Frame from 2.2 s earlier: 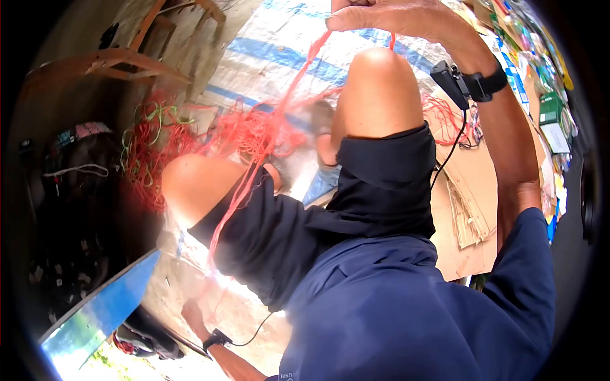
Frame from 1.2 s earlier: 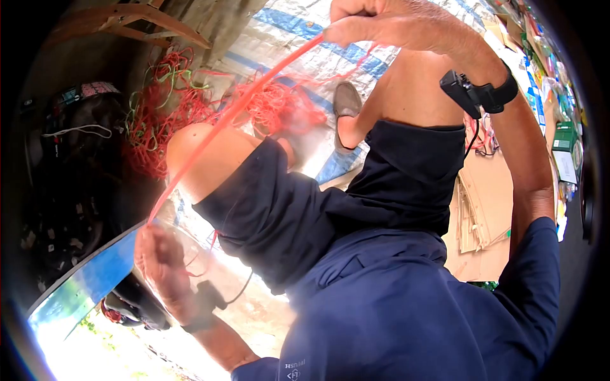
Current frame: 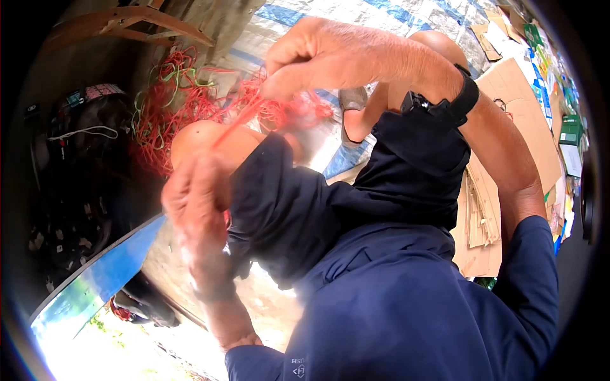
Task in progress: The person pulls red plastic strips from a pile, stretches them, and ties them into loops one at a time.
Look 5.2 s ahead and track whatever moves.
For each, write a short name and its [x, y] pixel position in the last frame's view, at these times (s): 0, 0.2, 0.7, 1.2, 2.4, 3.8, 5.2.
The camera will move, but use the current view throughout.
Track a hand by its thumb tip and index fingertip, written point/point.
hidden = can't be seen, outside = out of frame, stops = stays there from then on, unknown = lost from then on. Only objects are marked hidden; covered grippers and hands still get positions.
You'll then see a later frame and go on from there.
long red plastic strip: [238, 122] [213, 119] [192, 137] [204, 136] [240, 148] [191, 203] [250, 83]
left hand: [206, 154]/[222, 168] [136, 206]/[149, 217] [111, 271]/[119, 275] [112, 278]/[118, 279] [124, 280]/[129, 280] [248, 148]/[264, 167] [228, 79]/[253, 83]
right hand: [271, 90]/[298, 92] [293, 54]/[328, 64] [295, 40]/[308, 44] [314, 28]/[340, 40] outside [281, 154]/[241, 111] [252, 94]/[204, 40]

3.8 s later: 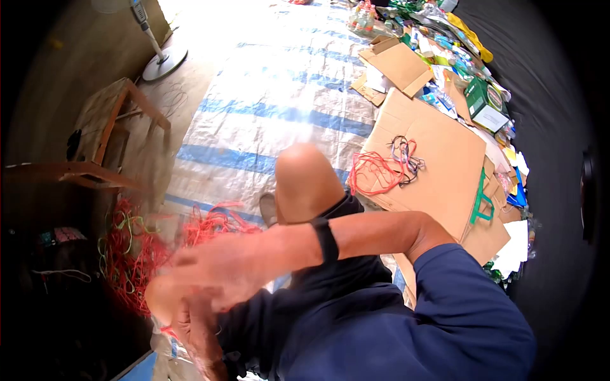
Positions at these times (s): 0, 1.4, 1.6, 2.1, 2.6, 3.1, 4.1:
long red plastic strip: [170, 331] [175, 265] [161, 265] [171, 271] [236, 266] [266, 259] [282, 259]
tangled bunch of red plastic strips: [214, 227] [214, 227] [214, 227] [214, 227] [214, 227] [192, 237] [133, 219]
left hand: [192, 293]/[207, 301] [164, 266]/[177, 261] [154, 269]/[170, 267] [158, 282]/[166, 276] [142, 300]/[151, 293] [194, 246]/[188, 230] [126, 223]/[123, 221]
right hand: [209, 293]/[178, 275] [178, 272]/[146, 249] [176, 280]/[155, 258] [182, 260]/[180, 249] [277, 177]/[281, 178] [286, 172]/[287, 170] [294, 163]/[298, 161]

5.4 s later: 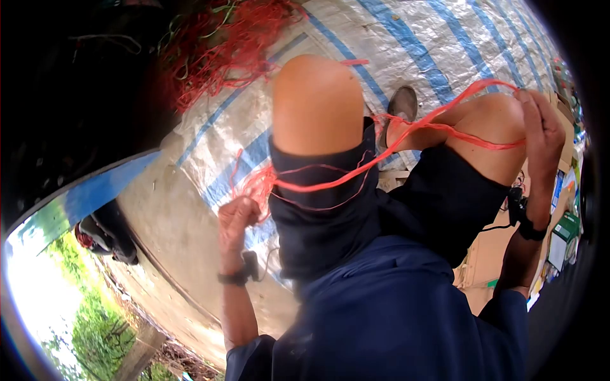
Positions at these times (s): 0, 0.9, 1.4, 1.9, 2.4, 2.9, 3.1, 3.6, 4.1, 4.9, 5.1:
long red plastic strip: [391, 150] [332, 79] [268, 75] [376, 75] [348, 69] [344, 72] [336, 87] [400, 128] [377, 85] [354, 152] [345, 141]
left hand: [246, 198]/[257, 213] [119, 159]/[150, 155] [106, 113]/[179, 62] [348, 157]/[351, 147] [201, 172]/[213, 181] [215, 128]/[250, 138] [316, 104]/[340, 115] [400, 152]/[400, 153] [259, 191]/[267, 201] [346, 153]/[349, 166] [313, 154]/[318, 166]
right hand: [525, 94]/[519, 89] [537, 58]/[526, 48] [398, 132]/[380, 130] [368, 99]/[351, 127] unknown

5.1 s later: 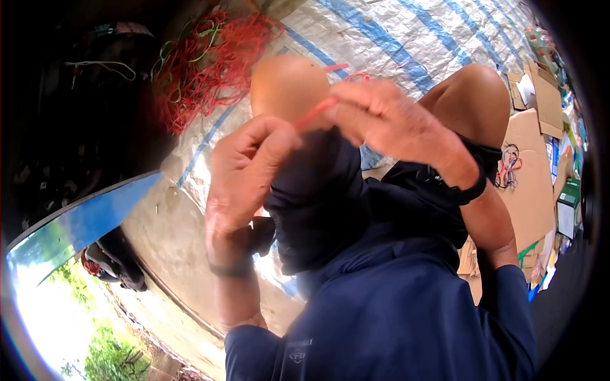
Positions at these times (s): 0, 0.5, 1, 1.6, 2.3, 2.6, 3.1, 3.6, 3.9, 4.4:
long red plastic strip: [315, 112] [273, 66] [283, 61] [326, 75] [289, 76] [278, 74] [328, 97] [313, 44] [294, 50] [286, 58]
left hand: [286, 125]/[295, 139] [159, 172]/[174, 180] [193, 136]/[213, 149] [287, 96]/[302, 116] [163, 166]/[179, 178] [183, 146]/[205, 162] [308, 95]/[325, 121] [196, 154]/[214, 174] [167, 159]/[185, 172] [145, 166]/[164, 185]
right hand: [334, 120]/[338, 119] [446, 6]/outside outside [357, 76]/[352, 80] [431, 19]/[419, 4] [416, 18]/outside [342, 99]/[323, 89] outside outside outside

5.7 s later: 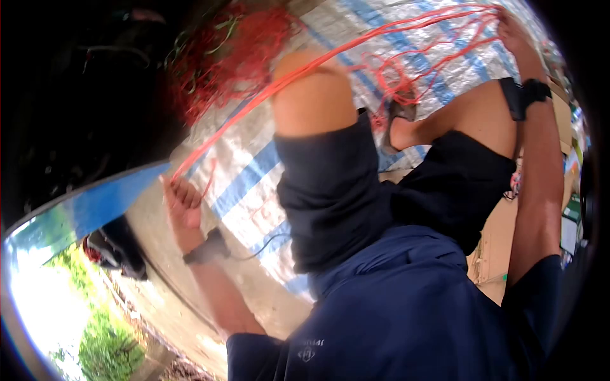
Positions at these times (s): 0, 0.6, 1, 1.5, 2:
long red plastic strip: [329, 55] [372, 51] [426, 62] [397, 44] [406, 60]
left hand: [162, 172]/[175, 189] [123, 113]/[137, 95] [376, 30]/[395, 43] [354, 24]/[370, 29] [343, 33]/[352, 32]
right hand: [503, 11]/[495, 8] [480, 15]/[462, 4] [452, 45]/[432, 41] [431, 84]/[419, 85] [458, 63]/[436, 79]

